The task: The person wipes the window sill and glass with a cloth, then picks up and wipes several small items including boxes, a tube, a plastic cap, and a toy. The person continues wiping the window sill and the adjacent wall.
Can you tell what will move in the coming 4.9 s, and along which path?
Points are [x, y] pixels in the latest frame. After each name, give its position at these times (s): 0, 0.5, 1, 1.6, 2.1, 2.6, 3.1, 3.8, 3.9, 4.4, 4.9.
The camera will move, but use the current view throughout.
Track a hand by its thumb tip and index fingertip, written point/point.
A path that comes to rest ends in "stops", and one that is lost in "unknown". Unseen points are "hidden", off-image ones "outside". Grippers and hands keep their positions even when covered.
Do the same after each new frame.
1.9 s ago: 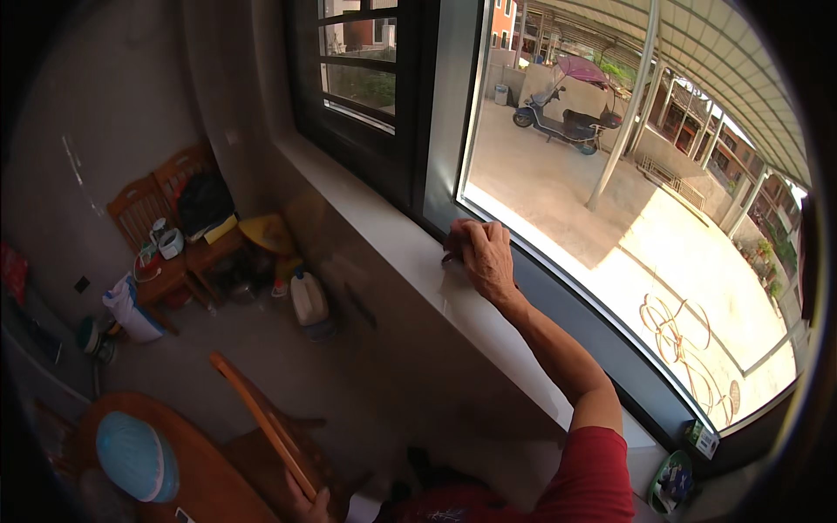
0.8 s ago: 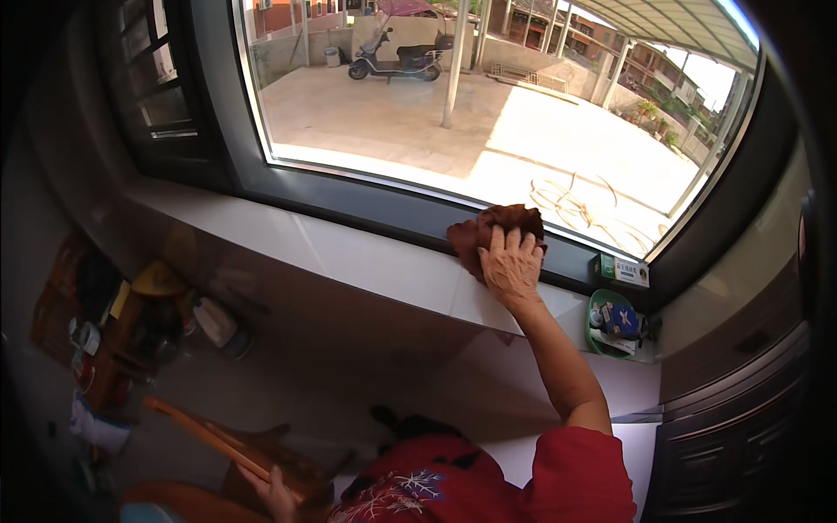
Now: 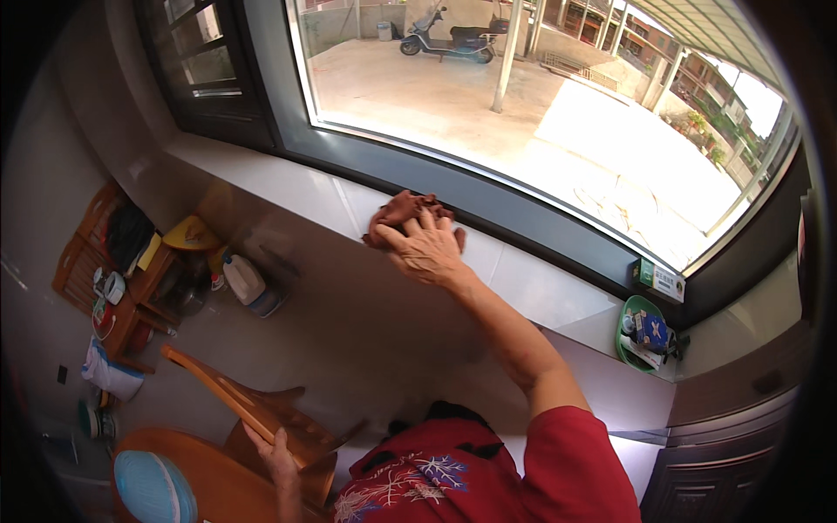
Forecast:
brown cloth: [408, 220] [512, 259] [514, 262] [254, 367] [248, 381] [218, 373] [153, 353] [97, 358] [93, 364] [74, 385] [75, 395]
wooden slat-back chair: [265, 425] [272, 433] [258, 431] [267, 418] [263, 418] [253, 406] [198, 395] [147, 395] [141, 400] [123, 416] [125, 427]
left hand: [279, 431]/[246, 417] [272, 434]/[241, 421] [289, 428]/[253, 417] [292, 452]/[298, 451] [323, 449]/[326, 429] [324, 425]/[329, 421] [263, 403]/[263, 393] [194, 388]/[192, 385] [188, 385]/[186, 384] [154, 394]/[155, 393] [146, 400]/[148, 401]
right hand: [394, 255]/[383, 233] [505, 297]/[520, 266] [510, 292]/[513, 269] [231, 346]/[231, 346] [215, 393]/[208, 377] [202, 387]/[192, 374] [148, 369]/[144, 362] [95, 371]/[95, 375] [92, 374]/[91, 378] [74, 393]/[75, 398] [75, 405]/[77, 412]

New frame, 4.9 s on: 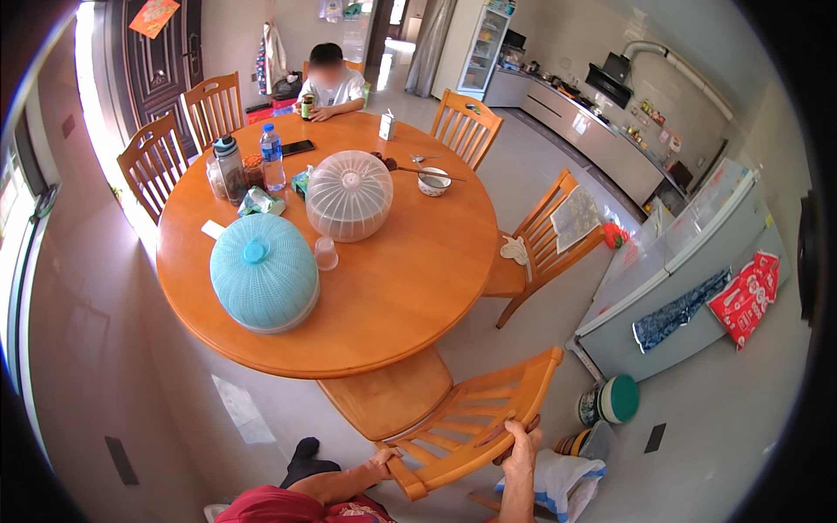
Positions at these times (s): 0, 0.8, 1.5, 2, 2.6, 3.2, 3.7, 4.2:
brown cloth: [515, 442] [561, 438] [201, 319] [168, 290] hidden [39, 230] [21, 299] hidden
left hand: [402, 453]/[400, 453] [352, 433]/[355, 436] [177, 398]/[183, 400] [43, 347]/[31, 338] [45, 344]/[24, 346] [42, 342]/[27, 348] unknown
right hand: [512, 423]/[520, 410] [568, 416]/[577, 401] [212, 320]/[209, 307] [165, 275]/[164, 277] unknown

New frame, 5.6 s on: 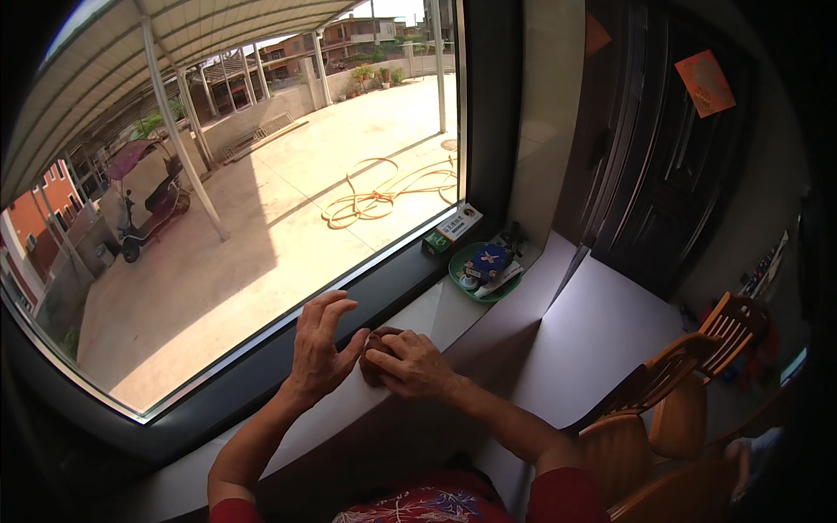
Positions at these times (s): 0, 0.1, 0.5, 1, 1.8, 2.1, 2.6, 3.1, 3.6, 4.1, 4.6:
brown cloth: [377, 356] [385, 352] [406, 324] [421, 302] [329, 390] [323, 330] [335, 338] [376, 340] [394, 372] [342, 377] [294, 376]
white and green carton: [452, 228] [452, 228] [452, 225] [370, 290] [316, 345] [331, 373] [326, 379] [329, 371] [335, 383] [321, 371] [277, 352]
left hand: [359, 335]/[351, 307] [403, 286]/[395, 258] [444, 253]/[431, 227] [366, 301]/[362, 284] [296, 357]/[335, 345] [324, 371]/[320, 349] [341, 393]/[310, 369] [345, 395]/[313, 370] [346, 394]/[316, 375] [338, 385]/[311, 372] [269, 364]/[308, 351]
right hand: [387, 370]/[373, 351] [390, 359]/[380, 344] [409, 329]/[405, 312] [422, 315]/[426, 291] [331, 400]/[323, 382] [331, 342]/[319, 320] [339, 351]/[326, 332] [373, 347]/[359, 325] [403, 370]/[384, 350] [361, 368]/[336, 350] [305, 388]/[286, 377]

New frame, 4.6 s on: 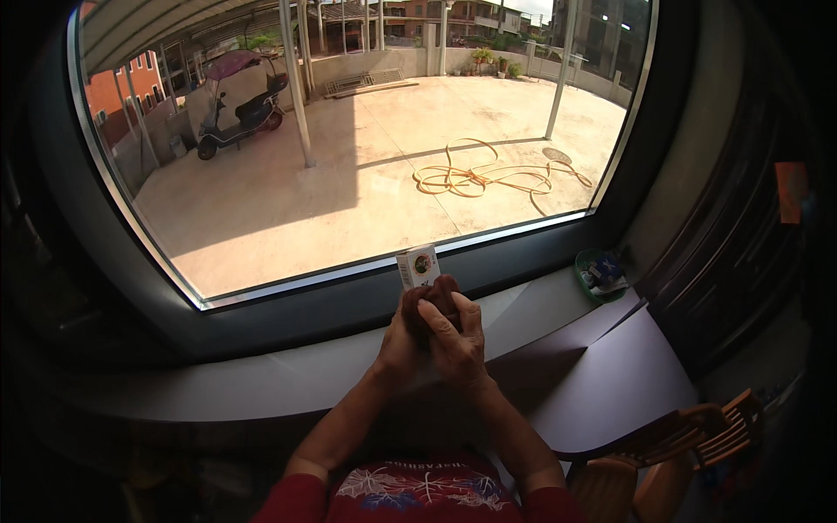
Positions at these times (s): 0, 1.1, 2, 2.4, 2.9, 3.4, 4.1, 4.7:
brown cloth: [430, 306] [528, 263] [520, 293] [539, 331] [555, 342] [626, 305] [557, 289] [575, 304]
white and green carton: [420, 277] [414, 298] [503, 247] [513, 245] stops
small blue box with metal corners: [605, 271] [605, 271] [605, 271] [605, 271] [605, 267] [600, 262] [558, 269] [525, 314]
left hand: [405, 287]/[442, 287] [413, 301]/[409, 290] [505, 274]/[495, 237] [502, 263]/[504, 236] [596, 286]/[582, 251] [588, 267]/[588, 265] [553, 305]/[560, 285] [536, 342]/[514, 307]
right hand: [432, 322]/[426, 304] [526, 272]/[532, 249] [510, 315]/[515, 293] [544, 352]/[542, 331] [557, 364]/[559, 344] [614, 323]/[630, 302] [551, 312]/[568, 295] [588, 299]/[593, 286]

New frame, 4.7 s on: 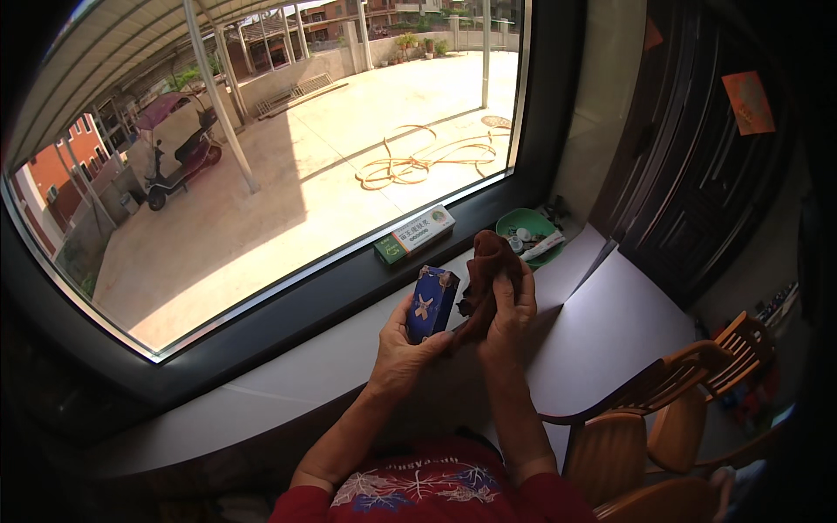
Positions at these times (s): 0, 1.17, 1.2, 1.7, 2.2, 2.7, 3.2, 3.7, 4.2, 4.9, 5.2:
brown cloth: [485, 281] [402, 334] [406, 322] [398, 381] [396, 369] [427, 349] [402, 354] [388, 377] [397, 372] [467, 333] [451, 303]
small blue box with metal corners: [430, 305] [418, 314] [416, 310] [387, 328] [375, 328] [381, 362] [365, 351] [352, 326] [363, 314] [352, 272] [355, 264]
left hand: [448, 332]/[427, 297] [363, 322]/[414, 307] [367, 322]/[413, 304] [333, 321]/[377, 295] [369, 332]/[369, 302] [402, 371]/[400, 340] [378, 358]/[374, 336] [321, 321]/[363, 311] [352, 304]/[347, 290] [354, 276]/[348, 255] [348, 271]/[343, 249]
right hand: [499, 273]/[504, 257] [407, 348]/[403, 330] [408, 338]/[405, 319] [415, 395]/[394, 377] [407, 388]/[397, 373] [444, 367]/[427, 337] [420, 371]/[399, 352] [400, 395]/[390, 377] [403, 391]/[402, 367] [470, 347]/[470, 322] [458, 326]/[457, 301]

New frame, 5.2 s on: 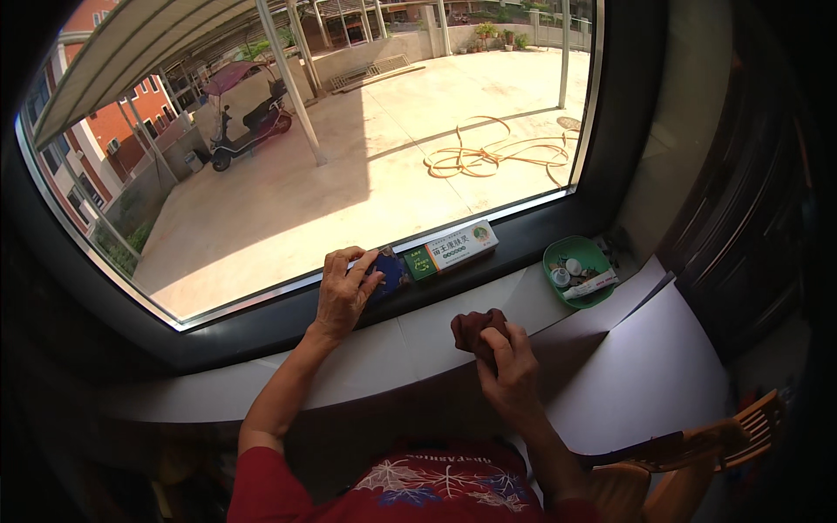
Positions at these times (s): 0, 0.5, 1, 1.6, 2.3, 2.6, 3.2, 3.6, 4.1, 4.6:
brown cloth: [477, 333] [456, 321] [523, 359] [619, 334] [571, 296] [565, 318] [535, 326] [498, 363] [501, 345] [469, 421]
white and red ointment tube: [591, 285] [591, 285] [591, 285] [595, 254] [556, 334] [531, 345] [510, 364] [499, 335] [473, 382] [475, 354]
left hand: [378, 275]/[375, 253] [382, 301]/[369, 260] [540, 301]/[548, 291] [587, 267]/[580, 268] [548, 292]/[573, 279] [524, 305]/[548, 306] [502, 326]/[530, 323] [469, 331]/[500, 333] [478, 335]/[505, 318] [464, 334]/[488, 337]
right hand: [480, 357]/[483, 334] [454, 349]/[455, 326] [526, 380]/[529, 360] [616, 351]/[626, 334] [558, 328]/[569, 301] [567, 339]/[579, 315] [529, 340]/[542, 319] [489, 384]/[491, 361] [492, 353]/[508, 334] [468, 436]/[460, 416]

